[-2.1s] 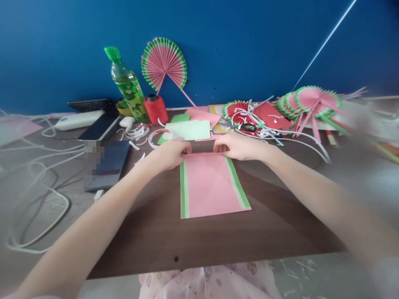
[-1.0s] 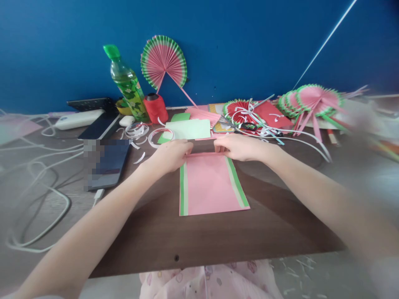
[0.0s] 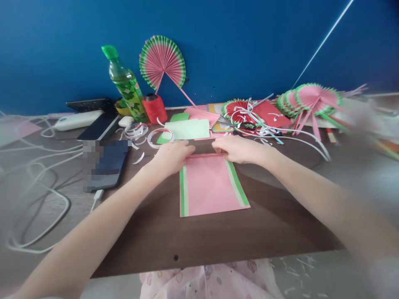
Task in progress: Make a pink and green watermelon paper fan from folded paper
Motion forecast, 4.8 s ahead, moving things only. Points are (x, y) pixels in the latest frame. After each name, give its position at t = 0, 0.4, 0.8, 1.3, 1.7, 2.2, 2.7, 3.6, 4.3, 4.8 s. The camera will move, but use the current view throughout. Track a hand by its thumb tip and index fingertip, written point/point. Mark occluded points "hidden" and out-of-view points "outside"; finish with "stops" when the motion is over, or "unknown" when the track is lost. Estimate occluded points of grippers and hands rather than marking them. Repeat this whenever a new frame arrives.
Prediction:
pink paper sheet with green edges: (211, 184) (211, 184) (213, 187) (212, 192) (211, 194) (212, 195) (211, 187) (201, 166) (199, 128) (200, 117)
left hand: (181, 154)/(186, 158) (187, 158)/(189, 161) (189, 163)/(190, 166) (191, 169)/(196, 157) (195, 169)/(197, 162) (194, 169)/(198, 161) (192, 158)/(196, 160) (188, 143)/(187, 145) (181, 132)/(177, 137) (175, 128)/(175, 129)
right hand: (228, 153)/(221, 156) (224, 153)/(216, 156) (224, 159)/(217, 161) (219, 165)/(211, 158) (214, 166)/(211, 165) (216, 165)/(209, 160) (211, 156)/(207, 160) (215, 140)/(215, 144) (217, 127)/(219, 129) (222, 124)/(213, 125)

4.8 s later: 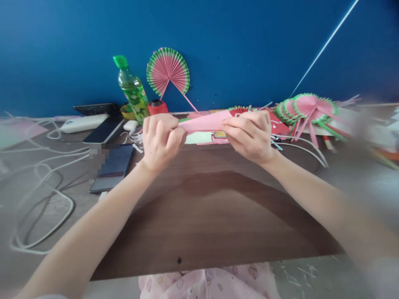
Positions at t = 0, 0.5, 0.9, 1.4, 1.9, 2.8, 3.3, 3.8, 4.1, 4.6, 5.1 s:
pink paper sheet with green edges: (204, 123) (205, 147) (203, 149) stops
left hand: (181, 133)/(181, 133) (195, 161)/(195, 162) (192, 166)/(193, 165) (193, 168)/(193, 166) (193, 170)/(194, 168) (191, 168)/(200, 169) (183, 167)/(197, 174) (185, 167)/(198, 170) (187, 170)/(197, 168) (183, 170)/(179, 170) (183, 171)/(179, 170)
right hand: (225, 130)/(217, 131) (223, 159)/(220, 160) (220, 161)/(223, 161) (221, 164)/(221, 162) (220, 165)/(222, 162) (220, 164)/(208, 167) (223, 162)/(210, 172) (219, 164)/(211, 173) (219, 164)/(210, 172) (224, 165)/(212, 168) (231, 159)/(217, 165)

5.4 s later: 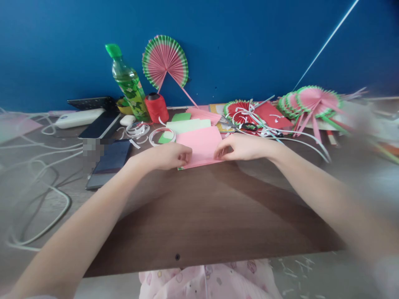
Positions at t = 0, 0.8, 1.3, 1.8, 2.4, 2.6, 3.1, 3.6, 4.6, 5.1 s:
pink paper sheet with green edges: (201, 146) (201, 145) (210, 167) (210, 175) stops
left hand: (184, 164)/(184, 166) (185, 136)/(187, 138) (187, 144)/(188, 143) (184, 155)/(186, 152) (182, 153)/(185, 156) (183, 154)/(185, 157) (181, 154)/(187, 157) (185, 159)/(190, 160) (185, 156)/(189, 158) (187, 162)/(191, 161)
right hand: (224, 159)/(216, 161) (217, 141)/(213, 141) (216, 141)/(211, 139) (218, 152)/(215, 153) (222, 152)/(217, 154) (222, 152)/(219, 154) (226, 152)/(221, 155) (227, 151)/(222, 155) (216, 151)/(207, 151) (220, 156)/(207, 150)

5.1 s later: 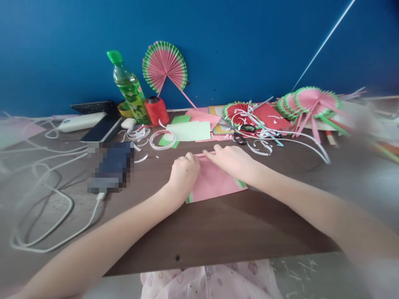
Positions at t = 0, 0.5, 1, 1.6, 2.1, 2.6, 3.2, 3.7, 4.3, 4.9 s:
pink paper sheet with green edges: (211, 178) (211, 178) (212, 179) (207, 162) (202, 125) (203, 147) stops
left hand: (187, 163)/(191, 163) (192, 161)/(195, 159) (189, 162)/(192, 160) (189, 145)/(188, 145) (182, 132)/(183, 136) (191, 159)/(187, 157) (190, 164)/(187, 163) (190, 165)/(187, 164) (189, 164)/(199, 163) (184, 164)/(199, 166)
right hand: (219, 158)/(206, 152) (210, 155)/(207, 156) (213, 158)/(211, 154) (217, 138)/(216, 139) (219, 133)/(218, 136) (217, 155)/(215, 155) (217, 160)/(218, 159) (218, 162)/(218, 159) (217, 160)/(206, 163) (222, 160)/(210, 164)

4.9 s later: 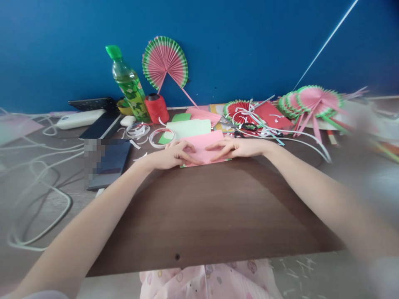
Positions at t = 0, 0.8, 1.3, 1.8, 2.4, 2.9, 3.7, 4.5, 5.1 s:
pink paper sheet with green edges: (202, 148) (201, 149) (201, 148) (202, 142) (208, 167) (208, 169) (210, 171) (209, 175) (209, 175)
left hand: (184, 162)/(199, 164) (182, 163)/(182, 164) (184, 164)/(184, 167) (188, 146)/(187, 149) (187, 149)/(189, 149) (184, 154)/(188, 154) (188, 154)/(191, 156) (195, 160)/(195, 160) (194, 166)/(196, 168)
right hand: (223, 159)/(211, 163) (225, 159)/(211, 163) (220, 161)/(211, 162) (220, 141)/(214, 145) (221, 149)/(213, 149) (222, 151)/(216, 154) (227, 150)/(215, 154) (220, 163)/(209, 156) (216, 165)/(213, 168)

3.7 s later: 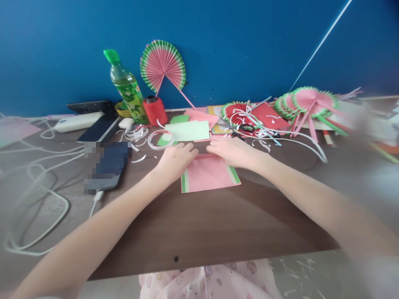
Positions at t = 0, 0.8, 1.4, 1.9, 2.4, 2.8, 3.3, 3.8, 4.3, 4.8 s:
pink paper sheet with green edges: (209, 173) (207, 176) (207, 176) (210, 173) (205, 171) (207, 168) (200, 122) (202, 151) stops
left hand: (186, 155)/(189, 158) (193, 162)/(194, 162) (193, 167)/(195, 169) (192, 159)/(196, 160) (191, 153)/(194, 150) (192, 150)/(197, 154) (184, 136)/(189, 139) (194, 159)/(191, 158) stops
right hand: (225, 151)/(214, 156) (218, 164)/(207, 158) (215, 166)/(212, 170) (219, 153)/(215, 155) (214, 152)/(213, 155) (215, 154)/(214, 154) (214, 131)/(209, 137) (213, 156)/(211, 155) (214, 160)/(213, 160) (212, 159)/(214, 159)

